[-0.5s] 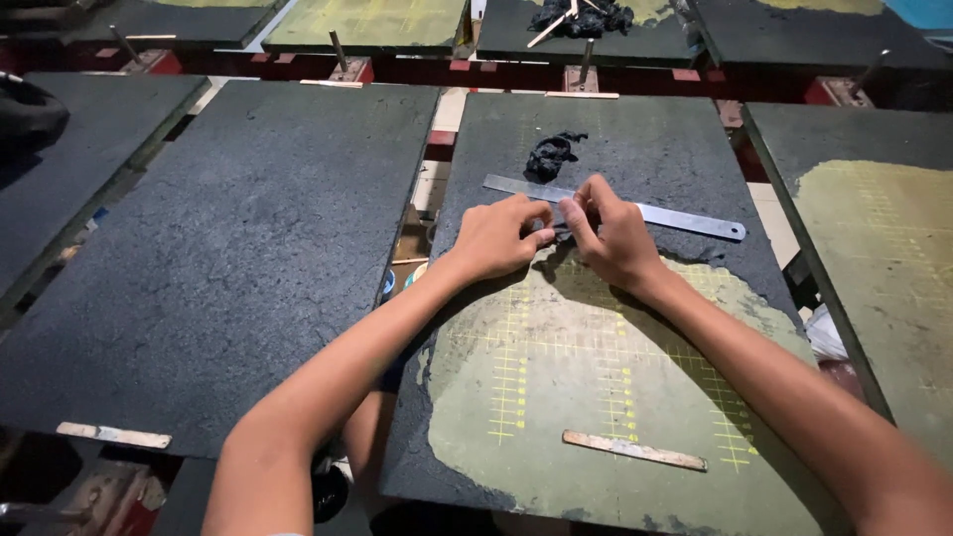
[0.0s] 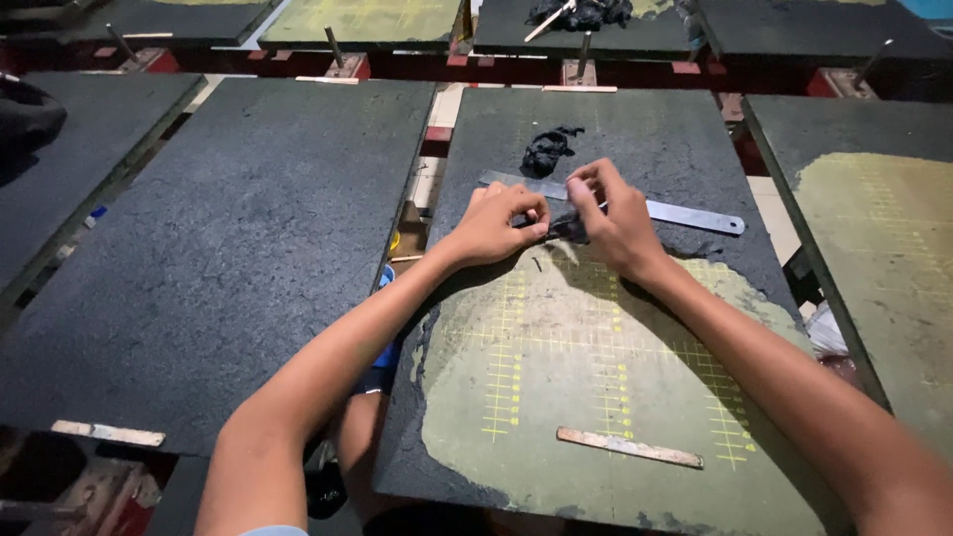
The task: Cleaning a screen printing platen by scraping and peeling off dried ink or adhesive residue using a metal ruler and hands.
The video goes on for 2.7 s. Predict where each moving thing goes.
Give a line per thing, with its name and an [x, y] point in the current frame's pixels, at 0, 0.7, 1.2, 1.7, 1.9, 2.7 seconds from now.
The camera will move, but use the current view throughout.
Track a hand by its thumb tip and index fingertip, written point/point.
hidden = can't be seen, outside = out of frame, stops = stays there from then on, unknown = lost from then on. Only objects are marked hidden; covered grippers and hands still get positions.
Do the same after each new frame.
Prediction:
small scrap of dried black ink: [566, 226] [566, 227] [619, 213] [595, 179] hidden hidden
left hand: [549, 231]/[540, 227] [519, 184]/[527, 182] [532, 218]/[539, 203] [551, 241]/[548, 223] [552, 242]/[546, 224] [549, 240]/[567, 195]
right hand: [571, 182]/[571, 182] [546, 235]/[547, 230] [601, 169]/[612, 178] [614, 180]/[597, 175] [597, 156]/[626, 168] [566, 240]/[544, 233]

